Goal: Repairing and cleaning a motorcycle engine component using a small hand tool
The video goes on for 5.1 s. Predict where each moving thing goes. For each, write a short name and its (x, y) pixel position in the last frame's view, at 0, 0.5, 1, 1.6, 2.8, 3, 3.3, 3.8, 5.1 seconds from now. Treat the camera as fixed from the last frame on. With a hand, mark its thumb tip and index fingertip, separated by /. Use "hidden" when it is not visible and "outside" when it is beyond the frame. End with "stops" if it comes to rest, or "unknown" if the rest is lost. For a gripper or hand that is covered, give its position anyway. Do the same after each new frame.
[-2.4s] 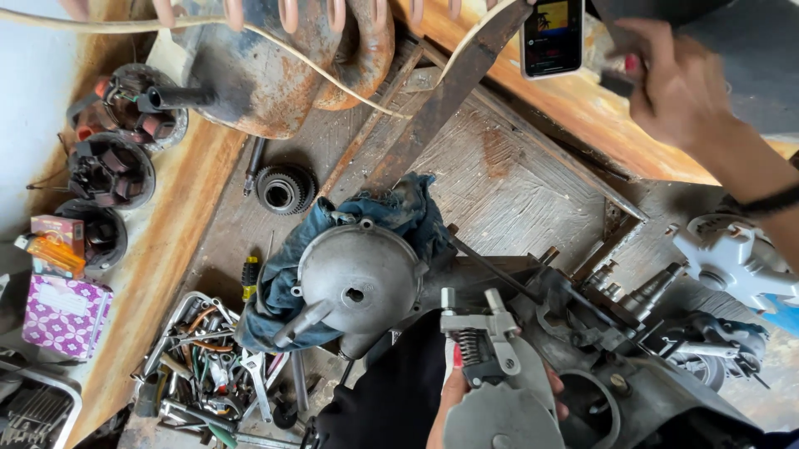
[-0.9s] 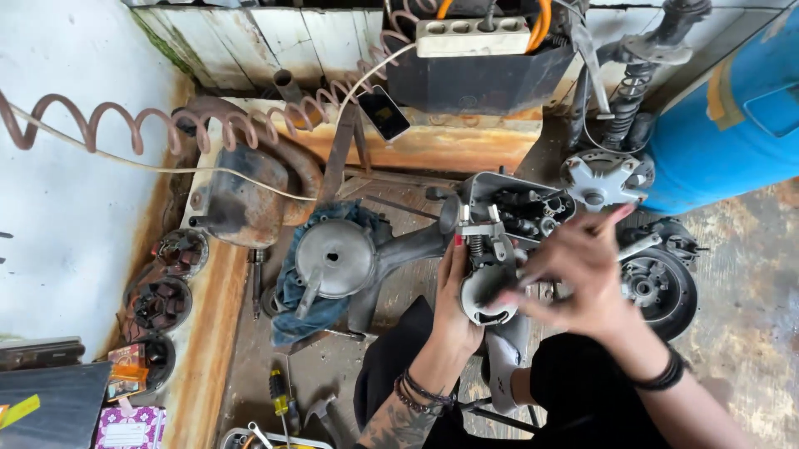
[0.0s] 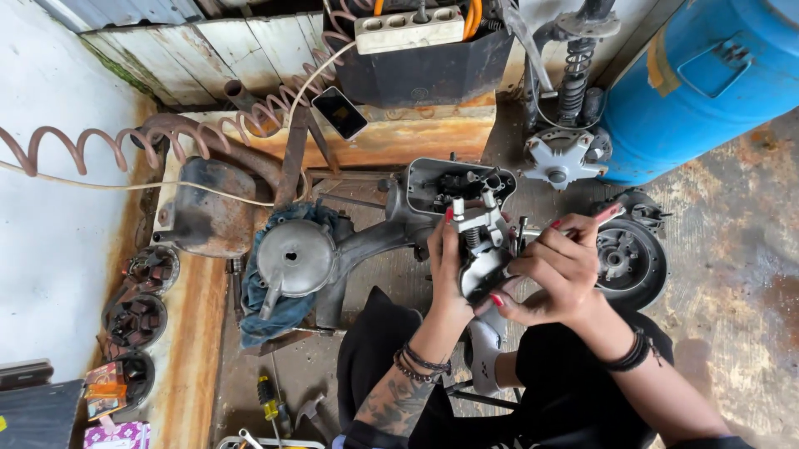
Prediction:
silver metal gear selector with spring and disc: (483, 256) (460, 253) (452, 253) (448, 250) (399, 249) (415, 246) (409, 247) (412, 252) (426, 251)
dirty pink toothbrush: (547, 249) (544, 232) (527, 244) (526, 248) (511, 272) (502, 268) (508, 250) (518, 281) (515, 272)
left hand: (444, 221)/(458, 217) (436, 214)/(449, 212) (432, 211)/(457, 209) (412, 224)/(446, 207) (350, 247)/(368, 219) (373, 245)/(384, 226) (355, 246)/(385, 212) (357, 234)/(395, 209) (375, 226)/(416, 213)
right hand: (501, 286)/(525, 271) (496, 262)/(522, 247) (483, 286)/(504, 266) (478, 282)/(499, 266) (497, 275)/(502, 271) (488, 275)/(495, 265) (495, 264)/(511, 265) (497, 276)/(507, 279) (497, 280)/(514, 279)

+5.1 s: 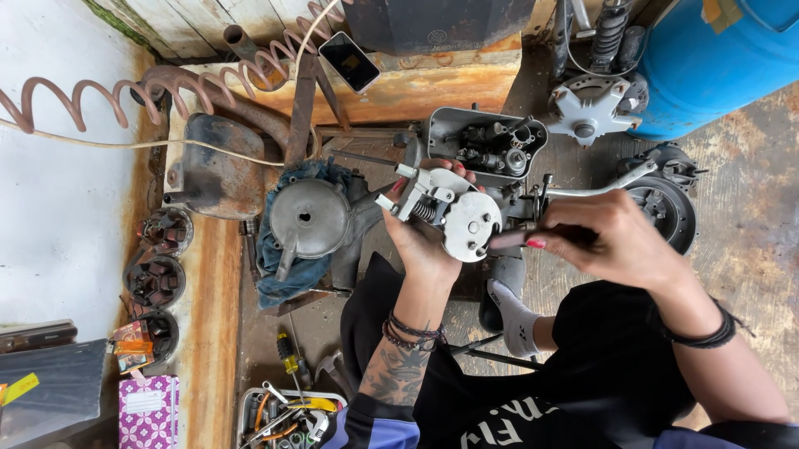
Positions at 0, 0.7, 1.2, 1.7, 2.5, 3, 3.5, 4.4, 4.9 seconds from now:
silver metal gear selector with spring and disc: (451, 213) (448, 213) (443, 216) (445, 191) (449, 184) (425, 196) (434, 197) (442, 206) (446, 201)
dirty pink toothbrush: (549, 236) (550, 229) (552, 242) (557, 221) (551, 217) (532, 228) stops
left hand: (395, 186)/(439, 172) (393, 189)/(432, 173) (384, 196)/(433, 173) (389, 175)/(429, 154) (407, 185)/(430, 145) (403, 213)/(386, 180) (412, 219)/(400, 181) (440, 226)/(419, 179) (430, 218)/(419, 176)
right hand: (529, 244)/(547, 243) (530, 238)/(551, 238) (532, 242)/(543, 242) (544, 226)/(556, 225) (541, 218)/(546, 211) (526, 230)/(533, 226) (516, 231)/(528, 232) (516, 233)/(520, 232) (510, 230)/(520, 226)

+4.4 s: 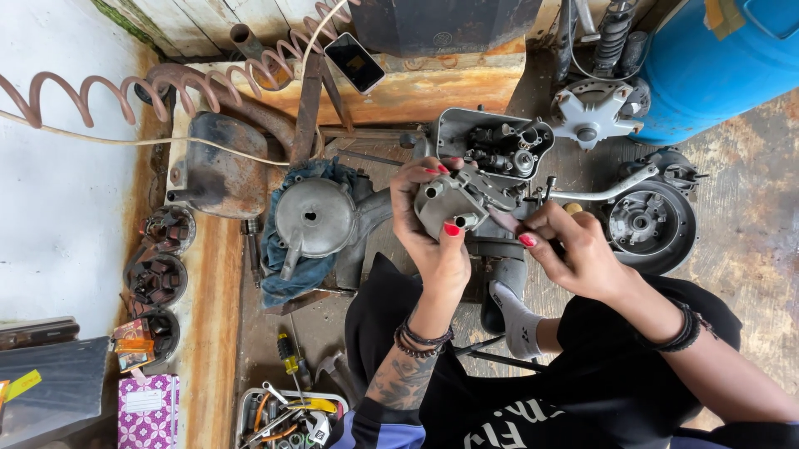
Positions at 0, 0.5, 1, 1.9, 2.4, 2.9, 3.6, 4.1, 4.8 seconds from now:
silver metal gear selector with spring and disc: (454, 203) (458, 199) (449, 193) (451, 193) (459, 193) (464, 193) (456, 194) (456, 193) (464, 190)
left hand: (453, 223)/(430, 177) (443, 216)/(430, 174) (423, 189)/(416, 171) (417, 183)/(426, 164) (425, 184)/(432, 166) (440, 185)/(436, 166) (422, 182)/(424, 165) (422, 184)/(422, 155) (439, 184)/(441, 164)
right hand: (523, 232)/(528, 231) (518, 230)/(528, 226) (516, 229)/(528, 232) (524, 237)/(520, 231) (525, 237)/(523, 233) (531, 245)/(527, 244) (531, 245)/(527, 251) (548, 246)/(550, 253) (537, 232)/(543, 225)

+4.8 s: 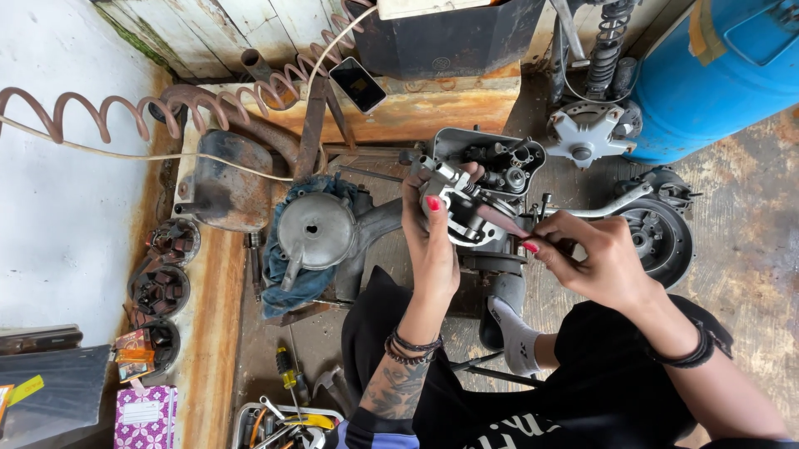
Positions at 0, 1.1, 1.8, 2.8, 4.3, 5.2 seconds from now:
silver metal gear selector with spring and disc: (458, 205) (439, 191) (451, 205) (445, 200) (480, 225) (474, 233)
dirty pink toothbrush: (537, 242) (524, 237) (555, 243) (533, 248) (554, 226) (548, 246)
left hand: (434, 199)/(436, 180) (431, 184)/(411, 172) (406, 183)/(431, 166) (423, 194)/(424, 168) (437, 189)/(446, 189) (437, 190)/(472, 182)
right hand: (528, 246)/(535, 239) (529, 242)/(514, 239) (556, 242)/(546, 218) (526, 247)/(524, 231) (537, 226)/(530, 226) (537, 246)/(536, 239)

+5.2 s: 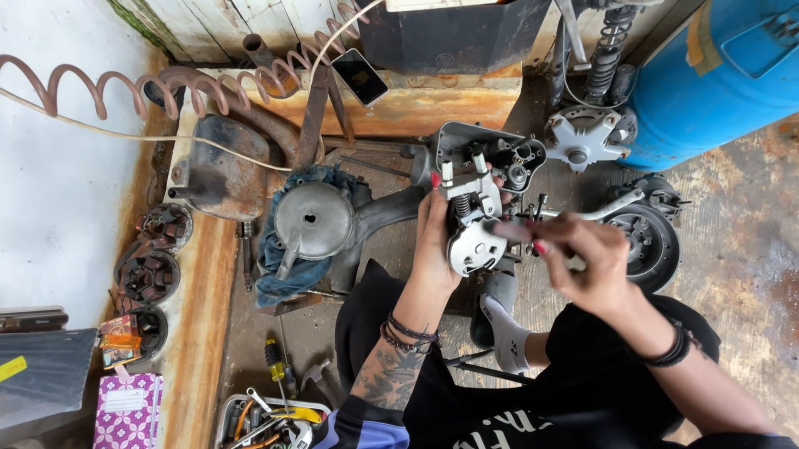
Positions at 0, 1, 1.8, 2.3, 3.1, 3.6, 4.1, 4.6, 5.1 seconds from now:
silver metal gear selector with spring and disc: (474, 226) (474, 228) (479, 220) (478, 223) (447, 221) (447, 221) (456, 226) (462, 235) (465, 236)
dirty pink toothbrush: (547, 241) (549, 233) (545, 232) (524, 251) (533, 248) (533, 251) (523, 264) (540, 246) (557, 234)
left hand: (440, 181)/(474, 176) (439, 176)/(479, 175) (434, 180)/(464, 185) (442, 173)/(480, 177) (399, 180)/(450, 173) (403, 181)/(449, 166) (413, 180)/(461, 167) (430, 186)/(467, 186) (433, 188)/(473, 184)
right hand: (536, 240)/(535, 233) (530, 237)/(539, 237) (523, 240)/(532, 240) (516, 251)/(524, 251) (522, 254)/(528, 251) (522, 259)/(526, 256) (518, 266)/(524, 263) (526, 249)/(532, 243) (540, 246)/(550, 241)

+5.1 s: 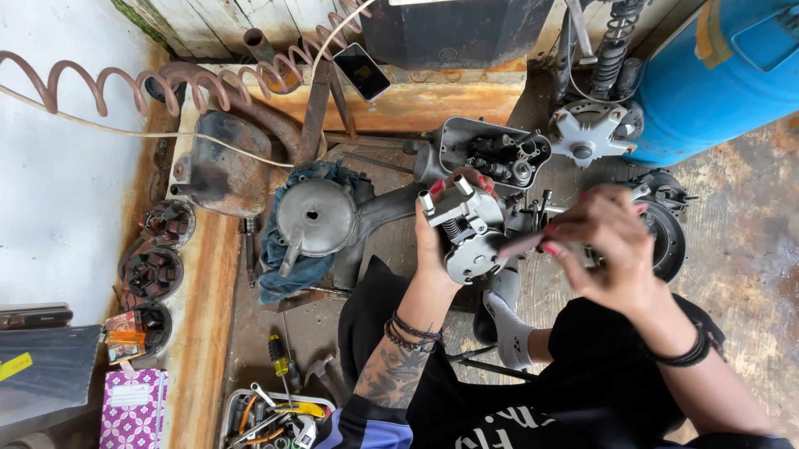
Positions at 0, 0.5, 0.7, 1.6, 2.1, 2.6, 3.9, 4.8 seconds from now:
silver metal gear selector with spring and disc: (468, 233) (490, 234) (478, 224) (485, 221) (493, 226) (498, 227) (563, 259) (557, 271)
dirty pink toothbrush: (562, 232) (566, 234) (567, 229) (557, 246) (578, 221) (558, 252) (710, 228) (644, 248)
left hand: (436, 185)/(477, 181) (467, 186)/(507, 185) (450, 184)/(499, 182) (459, 172)/(487, 187) (464, 184)/(467, 171) (471, 180)/(489, 190) (557, 221)/(579, 231) (562, 224)/(583, 217)
right hand: (545, 244)/(555, 239) (538, 253)/(554, 241) (537, 255)/(559, 241) (516, 269)/(541, 254) (536, 234)/(562, 234) (521, 260)/(540, 253) (652, 245)/(680, 245) (597, 278)/(619, 263)

